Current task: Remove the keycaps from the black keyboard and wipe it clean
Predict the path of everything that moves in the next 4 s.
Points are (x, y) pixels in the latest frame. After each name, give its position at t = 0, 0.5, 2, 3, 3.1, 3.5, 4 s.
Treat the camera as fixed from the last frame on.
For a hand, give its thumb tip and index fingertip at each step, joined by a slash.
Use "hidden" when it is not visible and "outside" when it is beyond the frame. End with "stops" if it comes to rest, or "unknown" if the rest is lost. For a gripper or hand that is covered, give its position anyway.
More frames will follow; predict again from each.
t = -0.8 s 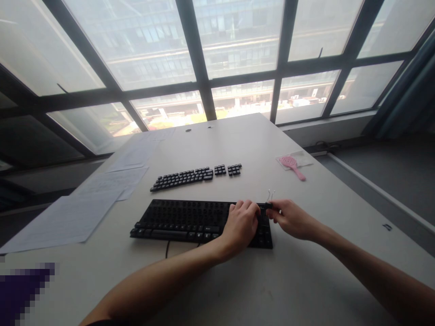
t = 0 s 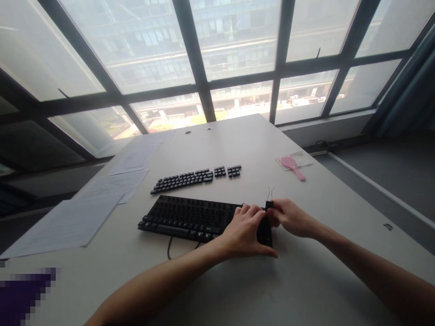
black keycap puller with wire loops: (269, 205) (268, 201) (267, 214) (272, 205) (271, 203) (271, 217) (279, 203)
black keyboard: (206, 220) (203, 231) stops
left hand: (278, 260)/(269, 221) (279, 239)/(265, 216) (270, 228)/(267, 217) (257, 221)/(266, 212) (257, 221)/(266, 212) (259, 221)/(267, 214) (271, 229)/(269, 216)
right hand: (269, 211)/(272, 220) (266, 206)/(269, 215) (270, 216)/(270, 225) (270, 209)/(273, 218) (268, 209)/(273, 220) (269, 221)/(268, 228) (275, 209)/(274, 218)

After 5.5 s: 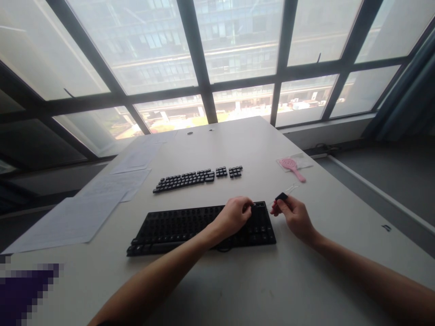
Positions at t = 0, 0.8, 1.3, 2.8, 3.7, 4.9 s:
long black keycap: hidden hidden hidden (244, 207) (246, 185) (248, 179)
left hand: (249, 208)/(255, 207) (253, 213)/(252, 208) (247, 216)/(254, 211) (248, 212)/(255, 205) (241, 174)/(248, 172) (245, 179)/(250, 178)

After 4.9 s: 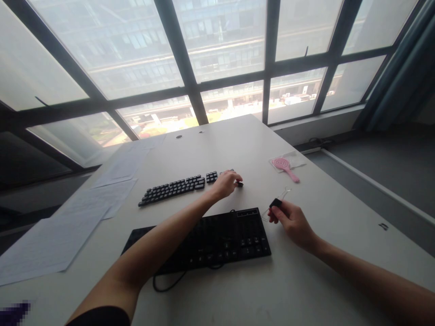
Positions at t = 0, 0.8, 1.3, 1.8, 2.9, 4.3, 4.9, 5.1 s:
black keycap puller with wire loops: (276, 204) (276, 204) (276, 204) (270, 214) (243, 174) (226, 176) (119, 263) (119, 263)
left hand: (238, 184)/(243, 183) (236, 182)/(237, 179) (236, 179)/(236, 175) (171, 203)/(173, 202) (116, 252)/(128, 248) (123, 253)/(134, 245) (117, 288)/(125, 277) (115, 292)/(125, 279)
right hand: (272, 207)/(271, 214) (272, 208)/(270, 214) (272, 207)/(271, 215) (265, 219)/(260, 220) (239, 177)/(240, 182) (220, 181)/(224, 185) (122, 268)/(122, 279) (120, 268)/(123, 277)

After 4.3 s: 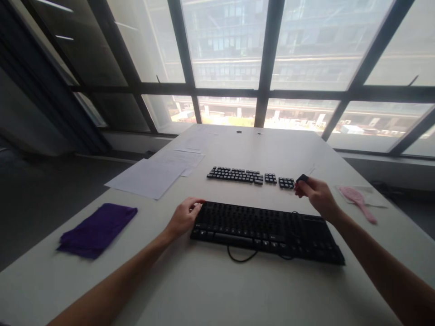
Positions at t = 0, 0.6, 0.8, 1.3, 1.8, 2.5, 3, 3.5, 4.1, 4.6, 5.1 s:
black keycap puller with wire loops: (303, 179) (205, 210) (206, 210) (201, 223) (214, 210) (217, 205) (216, 205) (216, 205) (211, 213) (205, 226) (214, 214)
wide black keycap: hidden hidden hidden hidden (202, 223) (209, 183) stops
left hand: (201, 204)/(205, 203) (198, 227)/(201, 223) (197, 229)/(201, 224) (197, 231)/(199, 229) (200, 229)/(203, 226) (207, 185)/(208, 182) (206, 182)/(206, 178) (207, 182)/(205, 176) (206, 215)/(211, 214) (203, 237)/(211, 235) (211, 233)/(213, 227)
right hand: (297, 182)/(295, 187) (206, 214)/(205, 222) (206, 213)/(207, 222) (203, 226)/(204, 234) (210, 216)/(209, 223) (212, 210)/(212, 215) (213, 210)/(212, 216) (212, 209)/(211, 215) (211, 218)/(211, 225) (211, 233)/(204, 238) (215, 218)/(213, 227)

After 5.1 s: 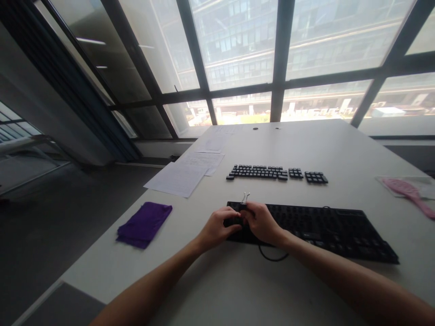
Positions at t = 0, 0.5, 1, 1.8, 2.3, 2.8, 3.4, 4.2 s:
black keycap puller with wire loops: (243, 207) (248, 199) (250, 196) (250, 196) (249, 197) (249, 197) (249, 205) (243, 216)
small black keycap: hidden hidden (232, 191) (230, 177) stops
left hand: (241, 226)/(243, 220) (239, 216)/(241, 209) (234, 194)/(234, 190) (236, 178)/(237, 177) (230, 179)/(226, 169) (228, 179)/(223, 170) (237, 199)/(240, 198) (235, 222)/(242, 225)
right hand: (244, 212)/(243, 220) (245, 203)/(245, 210) (246, 199)/(246, 205) (246, 200)/(246, 207) (246, 200)/(246, 207) (246, 200)/(246, 208) (249, 211)/(250, 218) (246, 221)/(247, 228)

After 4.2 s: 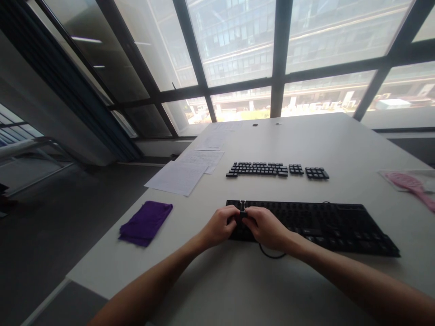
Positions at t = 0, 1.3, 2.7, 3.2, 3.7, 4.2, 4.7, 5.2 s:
black keycap puller with wire loops: (243, 214) (251, 209) (257, 200) (256, 202) (250, 219) (258, 210) (265, 199) (265, 200)
small black keycap: hidden (245, 217) (233, 175) (229, 175) (229, 175) (229, 175) (229, 175) hidden
small black keycap: hidden hidden hidden hidden hidden hidden (255, 216) (245, 184)
left hand: (235, 220)/(242, 223) (245, 220)/(244, 211) (240, 177)/(241, 174) (242, 189)/(246, 189) (244, 221)/(251, 223) (254, 226)/(255, 222) (253, 218)/(258, 215) (246, 185)/(246, 183)
right hand: (245, 219)/(246, 226) (251, 212)/(248, 219) (252, 204)/(251, 211) (256, 209)/(254, 210) (255, 224)/(251, 229) (258, 214)/(256, 216) (261, 204)/(260, 204) (261, 203)/(260, 204)

